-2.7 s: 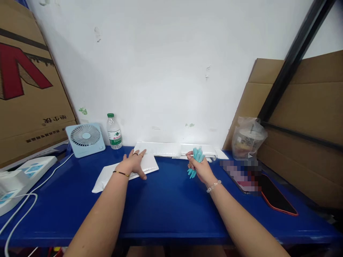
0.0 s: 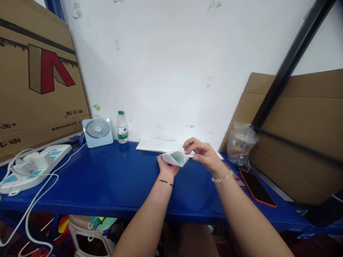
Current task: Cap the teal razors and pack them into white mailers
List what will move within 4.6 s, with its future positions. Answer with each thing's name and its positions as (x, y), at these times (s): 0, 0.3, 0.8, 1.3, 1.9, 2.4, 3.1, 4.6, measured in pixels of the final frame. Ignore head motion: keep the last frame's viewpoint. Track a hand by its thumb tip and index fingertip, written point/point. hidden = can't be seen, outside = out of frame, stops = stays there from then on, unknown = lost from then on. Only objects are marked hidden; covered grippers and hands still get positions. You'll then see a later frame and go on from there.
white padded mailer: (176, 158) (172, 159) (176, 159) (190, 134) (195, 146) stops
white padded mailer: (158, 145) (158, 145) (158, 145) (158, 145) (156, 144) (159, 155) (160, 144) (116, 167)
left hand: (165, 153)/(172, 150) (164, 153)/(173, 150) (161, 149)/(172, 146) (152, 141)/(154, 145) (155, 150)/(156, 153) (154, 144)/(152, 143) (163, 130)/(156, 127) (159, 167)/(160, 164)
right hand: (189, 160)/(185, 157) (179, 174)/(179, 168) (182, 157)/(180, 157) (204, 136)/(203, 138) (173, 154)/(168, 146) (177, 169)/(171, 162) (178, 177)/(175, 164) (188, 171)/(185, 171)

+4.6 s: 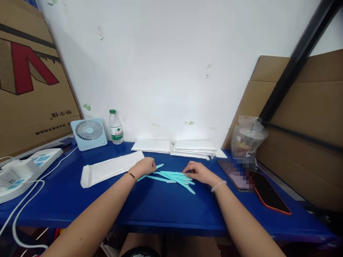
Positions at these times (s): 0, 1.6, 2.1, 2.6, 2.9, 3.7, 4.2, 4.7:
left hand: (154, 170)/(154, 167) (173, 170)/(170, 171) unknown
right hand: (186, 174)/(182, 174) (186, 178)/(184, 177) (202, 158)/(198, 154) (182, 170)/(182, 171) (188, 168)/(187, 167) (228, 154)/(226, 153) (228, 158)/(227, 157) (210, 154)/(208, 153)

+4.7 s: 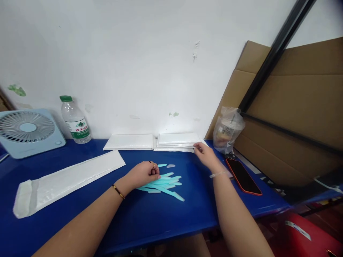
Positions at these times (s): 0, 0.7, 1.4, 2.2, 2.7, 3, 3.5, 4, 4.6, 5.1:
left hand: (160, 177)/(157, 178) (160, 174)/(158, 176) (158, 177)/(155, 177) (160, 175)/(157, 177) (160, 179)/(157, 178) (160, 176)/(158, 173) (157, 174)/(155, 175) (160, 182)/(156, 183) (162, 188)/(159, 186) (145, 197)/(146, 190)
right hand: (196, 149)/(194, 147) (170, 174)/(171, 173) (168, 177)/(170, 176) (178, 175)/(179, 173) (173, 179)/(176, 177) (178, 178)/(179, 173) (179, 173)/(180, 173) (174, 183)/(175, 180) (176, 188)/(178, 186) (173, 174)/(173, 177)

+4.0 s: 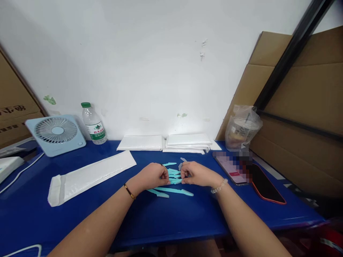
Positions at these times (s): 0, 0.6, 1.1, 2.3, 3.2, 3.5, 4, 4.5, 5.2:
teal razor: hidden hidden (159, 195) (166, 159) (173, 156) stops
teal razor: hidden hidden hidden hidden (168, 166) (167, 162) (168, 162) (171, 158) (172, 157)
teal razor: hidden hidden hidden hidden hidden hidden hidden (167, 169) (169, 162)
left hand: (169, 183)/(165, 183) (171, 189)/(168, 187) (154, 196)/(155, 189) (164, 161)/(163, 165) (160, 165)/(158, 167) (160, 162)/(159, 164) (161, 162)/(159, 165) (163, 164)/(161, 158) (164, 163)/(162, 164)
right hand: (183, 184)/(184, 181) (185, 189)/(187, 187) (182, 175)/(182, 177) (182, 157)/(181, 158) (186, 156)/(188, 156) (184, 163)/(185, 164) (182, 162)/(184, 162) (183, 160)/(183, 160) (185, 155)/(183, 153)

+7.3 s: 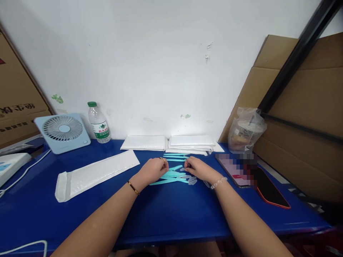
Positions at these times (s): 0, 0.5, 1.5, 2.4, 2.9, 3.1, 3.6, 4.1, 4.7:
teal razor: (174, 168) (170, 166) (174, 162) stops
teal razor: hidden hidden hidden (169, 173) (169, 173) (171, 172) (174, 166) (176, 162) (175, 162)
left hand: (167, 169)/(166, 172) (163, 163)/(164, 166) (168, 164)/(169, 158) (167, 163)/(165, 166) (168, 169)/(167, 166) (168, 171)/(165, 172) (170, 166)/(167, 167) (169, 163)/(167, 165) (171, 166)/(169, 161)
right hand: (187, 169)/(187, 169) (187, 166)/(185, 167) (184, 163)/(182, 163) (190, 155)/(191, 155) (186, 158)/(186, 158) (182, 166)/(181, 166) (187, 177)/(189, 176) (189, 157)/(188, 159) (185, 161)/(185, 163)

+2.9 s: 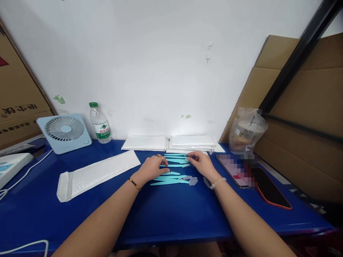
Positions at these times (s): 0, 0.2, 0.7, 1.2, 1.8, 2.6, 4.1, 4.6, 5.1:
teal razor: (170, 173) (172, 172) (175, 166) stops
teal razor: hidden hidden hidden (172, 180) (172, 180) (172, 180) (176, 180) (176, 178) (178, 176)
teal razor: hidden hidden hidden (171, 183) (171, 183) (171, 183) (171, 183) (171, 183) (178, 183)
clear razor cap: hidden hidden hidden (198, 186) (198, 186) (198, 186) (195, 186) (184, 178) hidden
left hand: (169, 169)/(167, 166) (169, 171)/(166, 172) (171, 166)/(168, 167) (170, 164)/(168, 165) (172, 167)/(170, 161) (166, 172)/(166, 173) (171, 180)/(172, 179) (172, 180)/(171, 180) (173, 187)/(171, 183)
right hand: (187, 159)/(187, 158) (182, 166)/(182, 166) (188, 178)/(190, 177) (190, 157)/(188, 159) (186, 162)/(186, 164) (188, 171)/(187, 172) (198, 188)/(196, 184) (186, 181)/(187, 181) (205, 185)/(205, 183)

